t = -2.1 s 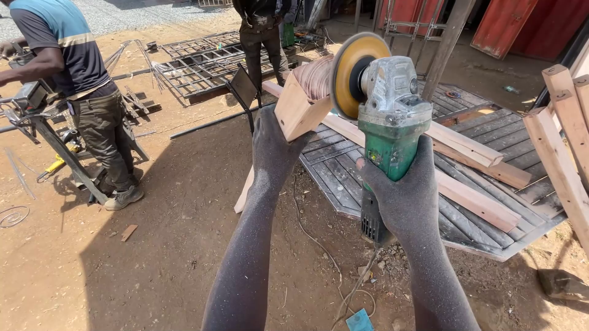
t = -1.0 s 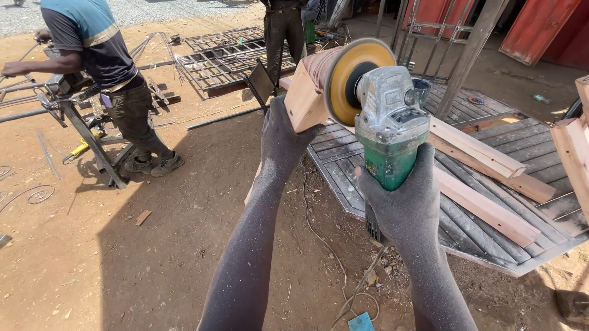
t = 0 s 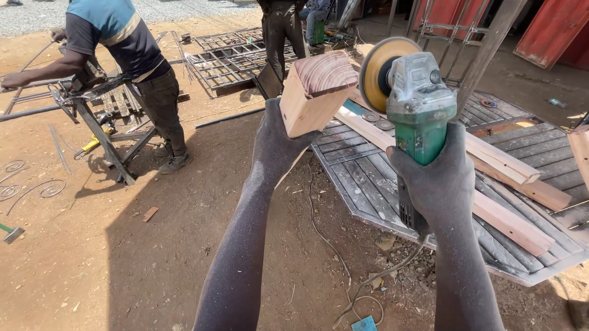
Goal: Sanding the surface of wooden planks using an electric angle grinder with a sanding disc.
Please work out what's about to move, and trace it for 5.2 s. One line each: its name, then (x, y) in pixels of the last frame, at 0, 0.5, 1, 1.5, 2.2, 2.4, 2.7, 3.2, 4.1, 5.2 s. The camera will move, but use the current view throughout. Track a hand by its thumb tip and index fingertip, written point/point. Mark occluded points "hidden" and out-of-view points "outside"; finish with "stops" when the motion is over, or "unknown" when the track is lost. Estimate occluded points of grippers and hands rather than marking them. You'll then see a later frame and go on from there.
green angle grinder with yellow sanding disc: (418, 124) (411, 119) (417, 122) (392, 144) (416, 139) (406, 134) (393, 142) (402, 138) (442, 144) (386, 120)
long square wooden beam: (311, 103) (302, 100) (315, 108) (300, 114) (293, 125) (296, 126) (295, 126) (294, 119) (188, 121) (287, 99)
left hand: (322, 132)/(288, 107) (316, 122)/(277, 105) (326, 129)/(293, 113) (320, 134)/(284, 117) (308, 144)/(268, 133) (312, 146)/(273, 132) (314, 144)/(277, 130) (311, 140)/(272, 126) (228, 120)/(160, 134) (313, 126)/(263, 94)
right hand: (391, 151)/(435, 139) (370, 149)/(407, 131) (381, 148)/(417, 135) (361, 177)/(401, 152) (374, 166)/(410, 150) (368, 166)/(402, 148) (357, 175)/(397, 149) (369, 174)/(410, 155) (413, 170)/(438, 152) (355, 151)/(385, 119)

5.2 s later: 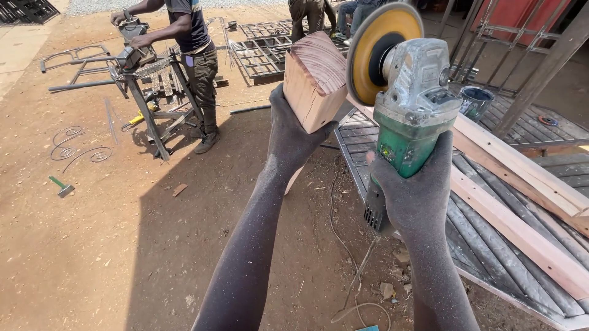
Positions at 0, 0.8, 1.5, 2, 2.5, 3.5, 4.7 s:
green angle grinder with yellow sanding disc: (411, 127) (420, 126) (415, 141) (428, 138) (417, 149) (438, 138) (436, 168)
long square wooden beam: (313, 94) (326, 92) (325, 96) (325, 98) (324, 98) (322, 113) (331, 121)
left hand: (336, 124)/(289, 86) (347, 121)/(300, 78) (350, 122)/(304, 79) (345, 124)/(298, 82) (349, 126)/(303, 86) (342, 137)/(291, 101) (352, 146)/(306, 109)
right hand: (373, 155)/(411, 125) (377, 149)/(422, 127) (378, 167)/(427, 136) (384, 166)/(440, 135) (384, 179)/(430, 143) (405, 167)/(447, 145) (400, 200)/(457, 182)

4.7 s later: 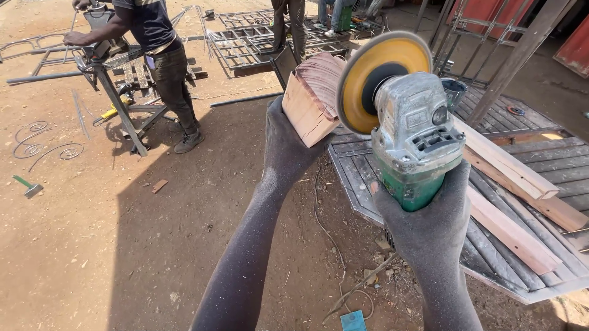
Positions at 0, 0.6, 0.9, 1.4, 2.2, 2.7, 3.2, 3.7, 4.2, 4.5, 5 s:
green angle grinder with yellow sanding disc: (411, 156) (421, 161) (464, 162) (421, 149) (417, 136) (416, 139) (413, 146) (412, 149) (379, 159) (370, 161) (374, 148)
long square wooden beam: (310, 110) (307, 119) (240, 98) (256, 115) (315, 114) (315, 115) (314, 118) (310, 120) (295, 118) (287, 118) (279, 115)
left hand: (332, 136)/(284, 99) (325, 148)/(281, 106) (262, 121)/(209, 87) (279, 131)/(239, 126) (329, 136)/(294, 123) (329, 138)/(295, 123) (329, 142)/(295, 126) (326, 143)/(290, 129) (316, 140)/(279, 126) (308, 139)/(272, 126) (297, 135)/(260, 126)
right hand: (377, 189)/(430, 169) (385, 191)/(433, 159) (420, 190)/(474, 149) (384, 179)/(419, 141) (376, 165)/(418, 131) (373, 168)/(425, 130) (368, 175)/(423, 132) (370, 176)/(423, 136) (347, 189)/(394, 159) (338, 192)/(382, 164) (343, 181)/(384, 148)

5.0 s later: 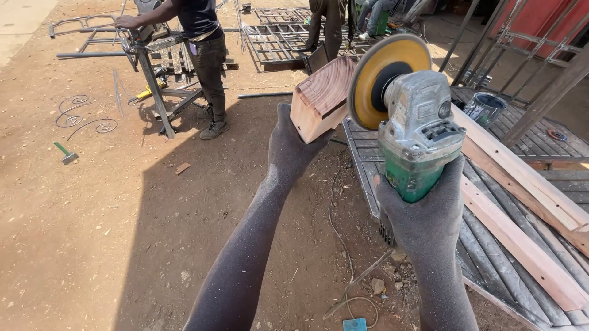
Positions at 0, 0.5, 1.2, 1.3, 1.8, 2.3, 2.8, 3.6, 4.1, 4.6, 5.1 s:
green angle grinder with yellow sanding disc: (414, 152) (422, 138) (421, 136) (416, 137) (407, 141) (390, 148) (415, 133) (410, 147) (468, 158) (428, 156) (452, 155)
long square wooden beam: (317, 110) (305, 118) (318, 109) (317, 109) (312, 104) (302, 104) (307, 105) (317, 111) (259, 93) (294, 115) (347, 114)
left hand: (333, 132)/(297, 120) (319, 139)/(286, 117) (332, 133)/(295, 120) (333, 131)/(296, 119) (328, 126)/(291, 117) (325, 126)/(286, 115) (322, 128)/(284, 118) (335, 135)/(299, 120) (308, 108)/(229, 100) (324, 132)/(277, 112) (368, 139)/(326, 104)
right hand: (378, 181)/(425, 153) (388, 168)/(432, 157) (383, 169)/(421, 139) (377, 169)/(420, 131) (372, 172)/(415, 151) (358, 180)/(402, 155) (378, 163)/(423, 134) (374, 178)/(425, 158) (423, 183)/(471, 162) (388, 185)/(434, 142) (407, 184)/(452, 148)

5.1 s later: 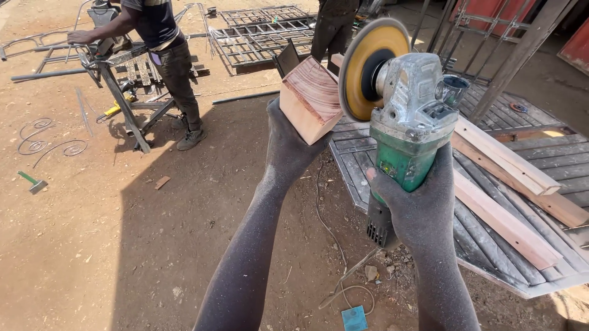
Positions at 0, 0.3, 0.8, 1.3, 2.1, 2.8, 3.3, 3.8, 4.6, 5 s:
green angle grinder with yellow sanding disc: (408, 139) (418, 145) (423, 147) (406, 152) (410, 152) (407, 139) (419, 132) (428, 142) (417, 134) (408, 148)
long square wooden beam: (309, 109) (322, 107) (325, 102) (312, 100) (303, 98) (307, 99) (313, 107) (318, 108) (316, 105) (316, 100)
left hand: (333, 131)/(288, 101) (341, 131)/(304, 103) (344, 129)/(305, 95) (338, 126)/(295, 95) (327, 123)/(285, 96) (328, 124)/(279, 90) (332, 130)/(288, 102) (336, 132)/(295, 103) (338, 130)/(294, 95) (336, 126)/(292, 93)
right hand: (369, 172)/(407, 132) (379, 175)/(425, 134) (386, 176)/(432, 139) (372, 181)/(417, 145) (377, 184)/(421, 131) (373, 171)/(409, 134) (385, 170)/(427, 131) (393, 174)/(433, 128) (385, 167)/(417, 134) (374, 179)/(409, 136)

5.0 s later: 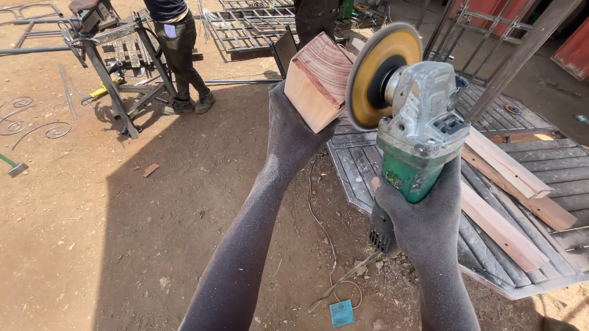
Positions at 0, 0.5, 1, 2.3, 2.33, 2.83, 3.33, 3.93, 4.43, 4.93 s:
green angle grinder with yellow sanding disc: (415, 150) (413, 137) (409, 131) (424, 160) (427, 156) (433, 139) (441, 217) (402, 223) (337, 164) (367, 114)
long square wooden beam: (317, 93) (304, 88) (296, 90) (313, 96) (314, 95) (312, 104) (300, 94) (282, 98) (254, 42) hidden
left hand: (337, 122)/(291, 84) (324, 116)/(277, 82) (318, 116)/(273, 83) (331, 119)/(300, 86) (331, 119)/(297, 85) (330, 131)/(284, 95) (326, 112)/(276, 86) (298, 77)/(258, 59) (254, 23)/(238, 11) unknown
right hand: (376, 182)/(416, 138) (379, 177)/(423, 135) (374, 174)/(420, 143) (387, 191)/(440, 172) (390, 189)/(441, 171) (397, 167)/(424, 144) (446, 208)/(431, 209) (406, 210)/(392, 216) (342, 154)/(331, 162) (370, 106)/(362, 115)

